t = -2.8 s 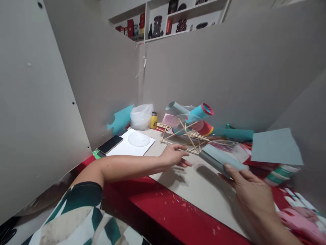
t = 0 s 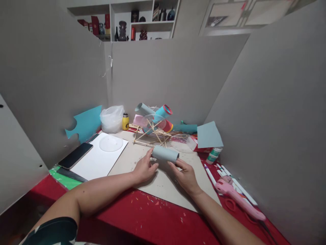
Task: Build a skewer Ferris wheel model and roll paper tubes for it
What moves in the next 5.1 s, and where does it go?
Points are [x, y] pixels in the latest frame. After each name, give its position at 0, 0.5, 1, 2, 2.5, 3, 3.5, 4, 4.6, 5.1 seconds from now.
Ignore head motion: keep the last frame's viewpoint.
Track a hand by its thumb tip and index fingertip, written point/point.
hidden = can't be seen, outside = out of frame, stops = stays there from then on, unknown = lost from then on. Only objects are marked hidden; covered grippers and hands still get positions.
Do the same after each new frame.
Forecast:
left hand: [156, 165]/[155, 148] [159, 169]/[155, 151] [156, 168]/[151, 150] [157, 165]/[160, 164] [158, 158]/[159, 159] [161, 149]/[161, 156] [163, 153]/[162, 161] [162, 156]/[163, 163] stops

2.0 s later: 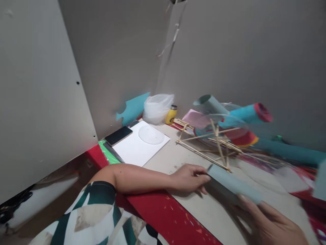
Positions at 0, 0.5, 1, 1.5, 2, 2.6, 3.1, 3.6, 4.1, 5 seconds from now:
left hand: [210, 180]/[216, 181] [217, 173]/[219, 176] [230, 165]/[222, 173] [229, 170]/[220, 179] [228, 175]/[221, 182] [226, 173]/[219, 181] [225, 173]/[220, 182] [224, 173]/[222, 181] [223, 166]/[221, 175] [227, 178]/[219, 189]

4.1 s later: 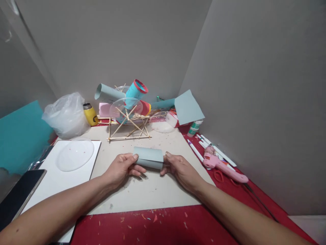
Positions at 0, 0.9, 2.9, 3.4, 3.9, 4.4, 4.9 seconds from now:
gray-blue rolled paper sheet: [149, 158] [150, 163] [163, 167] [165, 176] [160, 171] [144, 159] [146, 162]
left hand: [141, 155]/[145, 160] [147, 165]/[150, 175] [144, 166]/[146, 172] [145, 169]/[143, 178] [142, 168]/[141, 175] [141, 165]/[144, 166] [141, 166]/[143, 166]
right hand: [163, 154]/[154, 167] [155, 169]/[153, 175] unknown

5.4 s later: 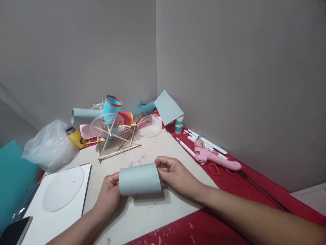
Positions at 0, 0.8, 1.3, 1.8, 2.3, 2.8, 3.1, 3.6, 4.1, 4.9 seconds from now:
gray-blue rolled paper sheet: [140, 180] [146, 182] [146, 188] [152, 181] [145, 182] [130, 169] [130, 170] [136, 176] [139, 178] [136, 172]
left hand: [133, 186]/[135, 183] [132, 182]/[133, 188] [132, 188]/[131, 198] [133, 184]/[133, 192] [134, 190]/[135, 195] [128, 183]/[128, 190] [128, 183]/[126, 190] [128, 189]/[131, 194] [131, 190]/[133, 199] [130, 186]/[129, 192]
right hand: [153, 171]/[155, 171] [150, 178]/[152, 175] unknown

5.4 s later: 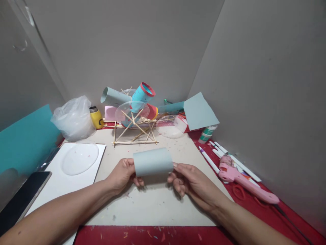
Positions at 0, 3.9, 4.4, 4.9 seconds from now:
gray-blue rolled paper sheet: [153, 163] [175, 153] [178, 154] [182, 156]
right hand: [170, 164]/[168, 175] [179, 165]/[178, 164] [178, 165]/[177, 163] [186, 168]/[184, 168]

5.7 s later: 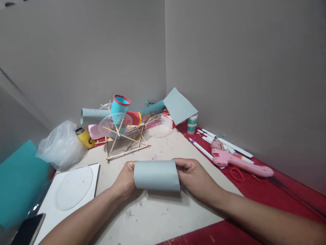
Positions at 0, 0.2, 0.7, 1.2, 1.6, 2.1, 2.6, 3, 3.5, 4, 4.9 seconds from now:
gray-blue rolled paper sheet: [156, 176] [153, 173] [150, 169] [162, 173] [162, 175] [161, 169] [156, 180] [158, 177] [153, 163] [155, 182] [160, 189]
left hand: [156, 176]/[155, 176] [153, 174]/[156, 174] [151, 172]/[153, 173] [153, 171]/[153, 167] [148, 166]/[148, 164] [147, 167]/[149, 164] [143, 161]/[142, 164] [138, 157]/[142, 156] [146, 168]/[152, 165] [145, 161]/[145, 152] [153, 173]/[148, 153]
right hand: [163, 169]/[171, 179] [162, 168]/[169, 177] [166, 164]/[162, 163] [175, 162]/[169, 160] [178, 166]/[170, 161] [180, 157]/[173, 153] [172, 171]/[170, 164] [165, 162]/[170, 162] [175, 156]/[171, 139] [166, 185]/[162, 147] [170, 158]/[162, 148]

